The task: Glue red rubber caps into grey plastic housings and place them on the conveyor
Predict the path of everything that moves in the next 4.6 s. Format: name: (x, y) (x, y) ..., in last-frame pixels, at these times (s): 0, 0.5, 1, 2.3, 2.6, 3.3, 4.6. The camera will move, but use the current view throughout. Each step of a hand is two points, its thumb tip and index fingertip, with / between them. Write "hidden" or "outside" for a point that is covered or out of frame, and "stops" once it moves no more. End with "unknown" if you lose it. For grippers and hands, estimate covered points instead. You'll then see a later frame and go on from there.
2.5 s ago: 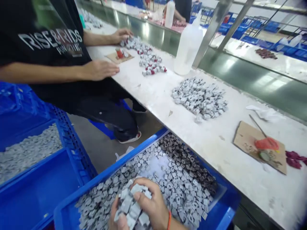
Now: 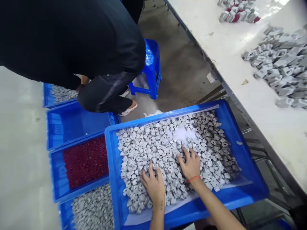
handful of grey plastic housings: hidden hidden (161, 170) hidden (258, 151) outside hidden
right hand: (177, 156)/(181, 149) (175, 155)/(179, 149) (165, 156)/(169, 153) unknown

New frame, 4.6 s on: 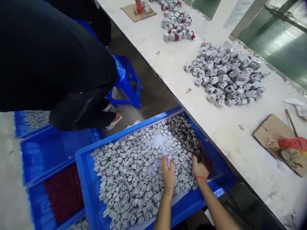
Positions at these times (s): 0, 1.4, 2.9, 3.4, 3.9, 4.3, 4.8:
handful of grey plastic housings: hidden hidden (191, 153) (214, 82) (215, 96) hidden hidden
left hand: (172, 159)/(170, 156) (133, 161)/(127, 159) (174, 136)/(173, 131) (212, 79)/(203, 73) (199, 81)/(189, 74) (196, 80)/(190, 69) (207, 76)/(202, 66)
right hand: (187, 154)/(190, 151) (154, 151)/(158, 147) (222, 141)/(192, 132) (229, 79)/(220, 73) (219, 108)/(227, 91) (202, 107)/(216, 87) (212, 98)/(223, 84)

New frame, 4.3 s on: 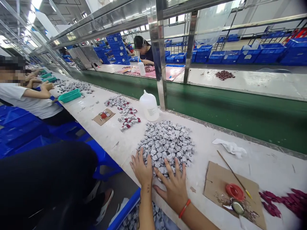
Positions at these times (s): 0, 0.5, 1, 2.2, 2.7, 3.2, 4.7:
left hand: (147, 156)/(142, 149) (155, 147)/(149, 142) (151, 163)/(146, 155) outside unknown
right hand: (157, 183)/(154, 168) (161, 170)/(161, 158) (171, 179)/(171, 165) outside/(133, 221) outside (125, 229)/(129, 216) outside

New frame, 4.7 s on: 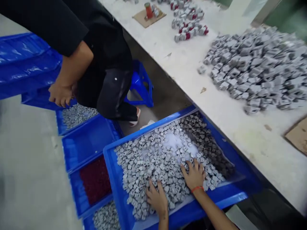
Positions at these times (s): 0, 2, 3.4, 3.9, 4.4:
left hand: (157, 181)/(152, 179) (203, 142)/(190, 139) (208, 98)/(195, 94) (143, 167)/(138, 165) (149, 159)/(144, 158)
right hand: (182, 164)/(186, 162) (231, 149)/(203, 133) outside (175, 147)/(178, 142) (160, 152)/(164, 148)

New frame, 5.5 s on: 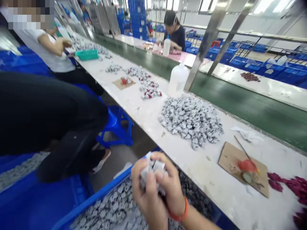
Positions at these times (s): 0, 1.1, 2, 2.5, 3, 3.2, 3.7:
handful of grey plastic housings: hidden hidden (124, 201) outside (143, 215) (188, 134) (200, 102)
left hand: (145, 170)/(146, 168) (115, 195)/(114, 193) (117, 201)/(113, 201) outside (133, 208)/(131, 200) (176, 131)/(174, 128) (199, 99)/(194, 97)
right hand: (154, 170)/(147, 161) (167, 212)/(161, 204) (125, 189)/(130, 182) outside/(101, 225) (148, 218)/(136, 197) (198, 125)/(182, 122) (203, 95)/(201, 93)

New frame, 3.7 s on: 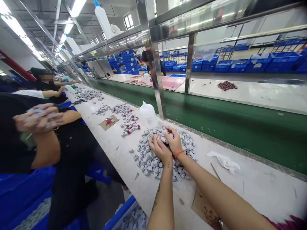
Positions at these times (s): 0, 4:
right hand: (164, 130)/(165, 127) outside

